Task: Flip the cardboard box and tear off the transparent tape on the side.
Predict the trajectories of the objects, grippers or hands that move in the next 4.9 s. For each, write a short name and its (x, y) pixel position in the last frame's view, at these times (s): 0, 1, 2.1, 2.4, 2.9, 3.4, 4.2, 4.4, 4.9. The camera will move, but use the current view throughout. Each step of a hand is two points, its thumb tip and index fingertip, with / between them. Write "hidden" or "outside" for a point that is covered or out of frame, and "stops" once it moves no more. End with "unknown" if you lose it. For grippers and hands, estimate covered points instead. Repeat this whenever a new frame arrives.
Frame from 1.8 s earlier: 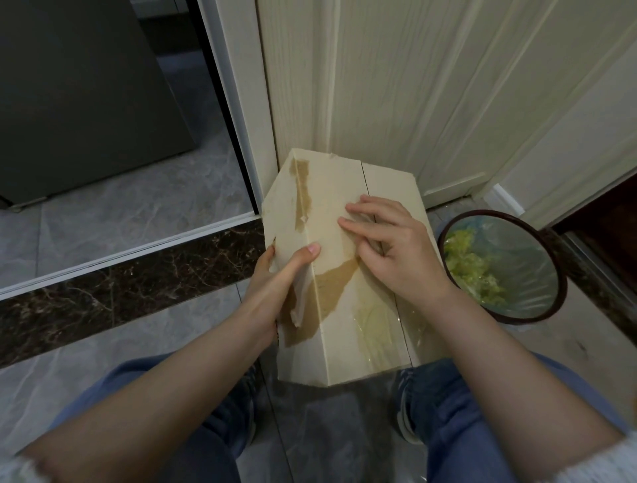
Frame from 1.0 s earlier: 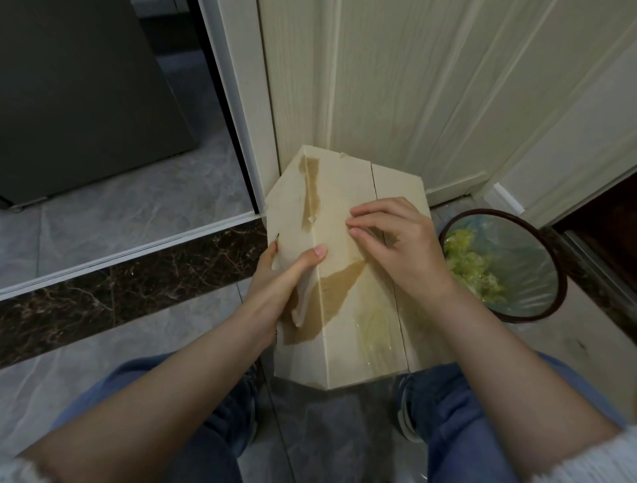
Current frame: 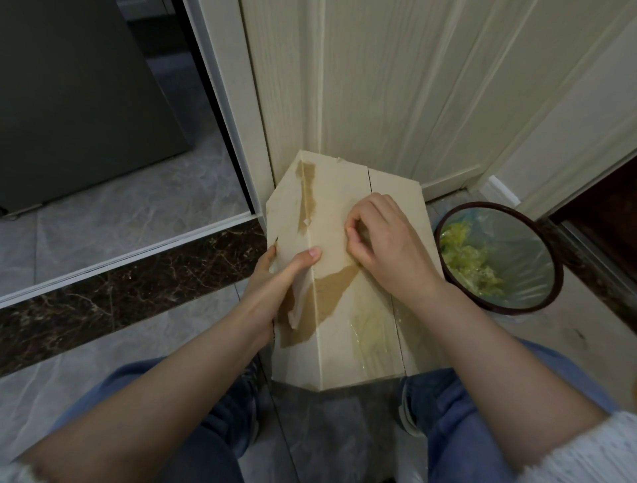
cream cardboard box: (346, 272) (341, 265) (339, 264) (340, 265) (340, 263) (337, 263) stops
left hand: (318, 247)/(284, 239) (319, 241)/(281, 236) (312, 240)/(276, 234) (311, 242)/(274, 234) (315, 240)/(274, 233) (314, 237)/(272, 233) (312, 233)/(273, 233) (311, 233)/(274, 233) (303, 236)/(274, 232)
right hand: (354, 227)/(355, 228) (355, 221)/(352, 220) (347, 231)/(335, 210) (352, 223)/(350, 224) (361, 224)/(374, 216) (367, 224)/(367, 220) (362, 228)/(368, 226) (372, 221)/(376, 222) (376, 225)/(366, 220)

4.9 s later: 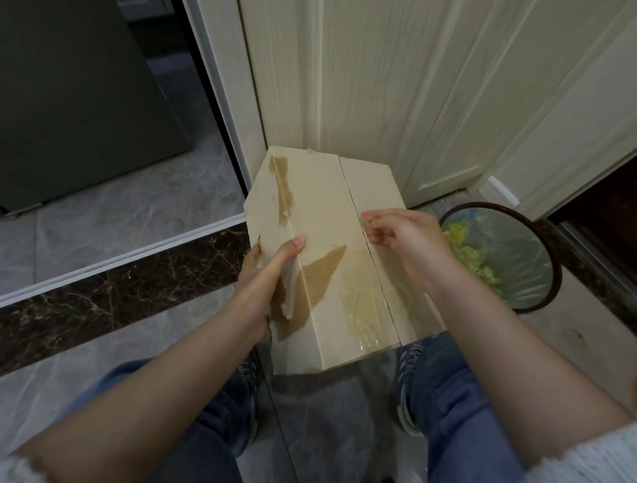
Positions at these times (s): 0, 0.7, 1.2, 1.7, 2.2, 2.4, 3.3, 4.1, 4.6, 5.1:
piece of yellowish transparent tape: (366, 224) (366, 232) (377, 228) (374, 222) (375, 233) (372, 233) (392, 220) (387, 217) (388, 220) (400, 210)
right hand: (374, 225)/(364, 220) (361, 236)/(366, 220) (377, 230)/(381, 228) (379, 224)/(374, 220) (374, 229)/(376, 213) (371, 231)/(376, 230) (405, 219)/(404, 219) (395, 217)/(390, 212) (385, 225)/(392, 219) (390, 214)/(399, 215)

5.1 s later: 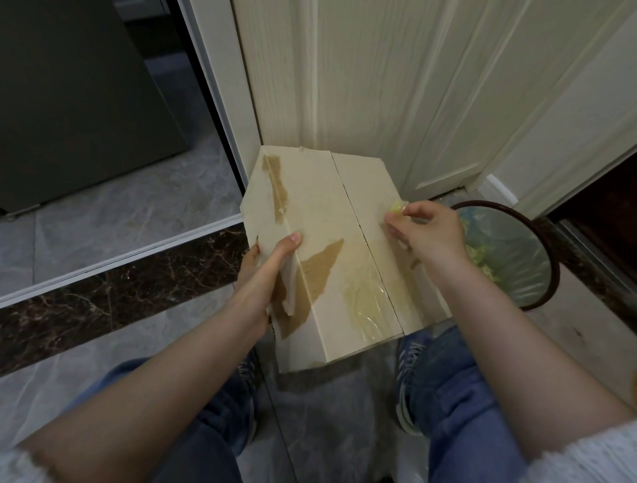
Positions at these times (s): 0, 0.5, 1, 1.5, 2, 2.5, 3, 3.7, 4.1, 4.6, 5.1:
cream cardboard box: (332, 254) (344, 253) (367, 258) (380, 255) (369, 254) (343, 264) (328, 260) (324, 253) (325, 258) (330, 268) (332, 267)
piece of yellowish transparent tape: (396, 209) (418, 209) (494, 211) hidden hidden hidden hidden hidden hidden hidden hidden
piece of yellowish transparent tape: hidden hidden (411, 266) (422, 263) (411, 262) (379, 273) (355, 264) hidden hidden hidden hidden
left hand: (298, 233)/(276, 234) (315, 231)/(288, 232) (350, 229)/(312, 233) (369, 226)/(323, 228) (351, 226)/(316, 228) (312, 239)/(284, 235) (300, 237)/(275, 238) (282, 233)/(270, 240) (292, 238)/(267, 241) (299, 246)/(271, 246) (294, 244)/(275, 247)
right hand: (386, 213)/(395, 214) (420, 213)/(422, 204) (500, 214)/(505, 196) (514, 229)/(511, 220) (490, 212)/(486, 203) (409, 266)/(391, 223) (371, 261)/(353, 233) (366, 255)/(358, 214) (365, 263)/(348, 225) (366, 266)/(342, 232) (366, 265)/(351, 255)

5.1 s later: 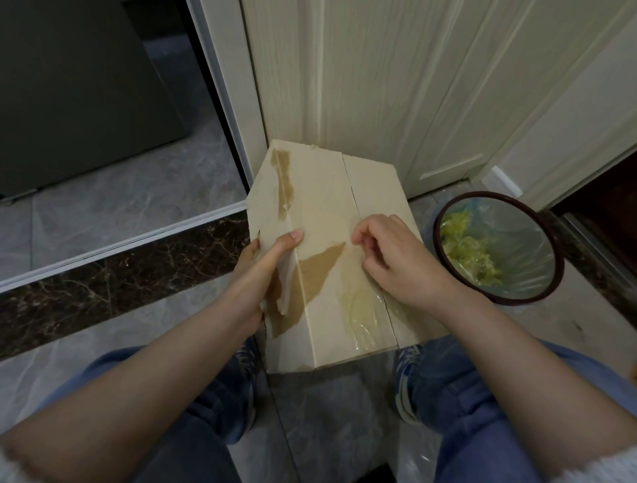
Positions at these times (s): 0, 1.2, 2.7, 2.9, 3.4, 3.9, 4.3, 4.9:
cream cardboard box: (334, 255) (333, 254) (333, 252) (331, 252) (332, 247) (329, 246) (329, 243) (328, 237)
left hand: (297, 230)/(277, 234) (299, 230)/(274, 232) (298, 228)/(275, 230) (299, 229)/(273, 230) (297, 224)/(275, 227) (295, 223)/(276, 229) (289, 222)/(269, 230) (296, 211)/(281, 226)
right hand: (370, 254)/(354, 243) (348, 250)/(347, 251) (359, 244)/(352, 249) (359, 244)/(353, 250) (347, 244)/(341, 229) (346, 246)/(350, 245) (355, 237)/(359, 240) (356, 230)/(371, 219)

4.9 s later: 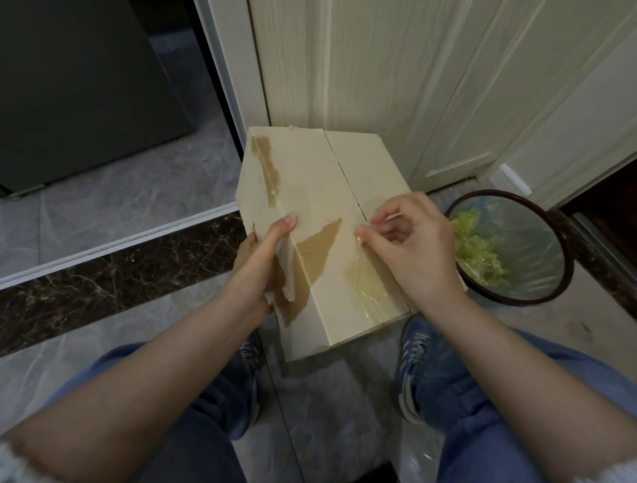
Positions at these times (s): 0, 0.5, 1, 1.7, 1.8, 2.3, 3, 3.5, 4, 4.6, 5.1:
piece of yellowish transparent tape: (359, 239) (353, 244) (352, 241) (353, 244) (356, 246) (360, 238) (359, 242) (364, 238) (377, 238) (369, 237) (382, 229)
left hand: (302, 209)/(286, 224) (302, 211)/(279, 221) (296, 218)/(275, 221) (296, 222)/(270, 229) (297, 222)/(268, 228) (291, 220)/(273, 228) (297, 220)/(277, 228) (294, 215)/(282, 232) (298, 213)/(286, 236) (293, 220)/(269, 226) (298, 214)/(278, 217)
right hand: (362, 228)/(378, 217) (355, 245)/(348, 228) (352, 248)/(346, 232) (358, 241)/(352, 240) (360, 242)/(354, 242) (370, 232)/(361, 233) (358, 257)/(353, 238) (370, 234)/(373, 237) (385, 226)/(390, 228) (373, 235)/(363, 229) (375, 229)/(375, 217)

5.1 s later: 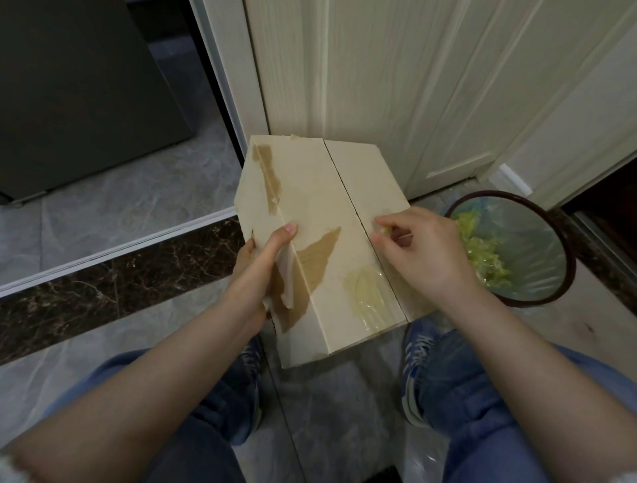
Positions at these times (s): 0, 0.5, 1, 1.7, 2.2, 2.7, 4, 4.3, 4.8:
piece of yellowish transparent tape: (382, 232) (391, 232) (381, 235) (375, 238) (393, 227) (398, 230) (384, 234) (384, 235) (512, 201)
left hand: (298, 219)/(278, 221) (297, 217)/(275, 221) (293, 215)/(276, 223) (292, 217)/(277, 226) (292, 215)/(273, 225) (296, 215)/(275, 224) (297, 220)/(281, 226) (301, 222)/(281, 227) (304, 223)/(291, 232)
right hand: (375, 232)/(375, 220) (386, 239)/(380, 216) (383, 242)/(385, 234) (368, 242)/(380, 237) (394, 222)/(399, 227) (407, 221)/(409, 221) (388, 238)/(373, 226) (389, 236)/(384, 224) (507, 211)/(500, 190)

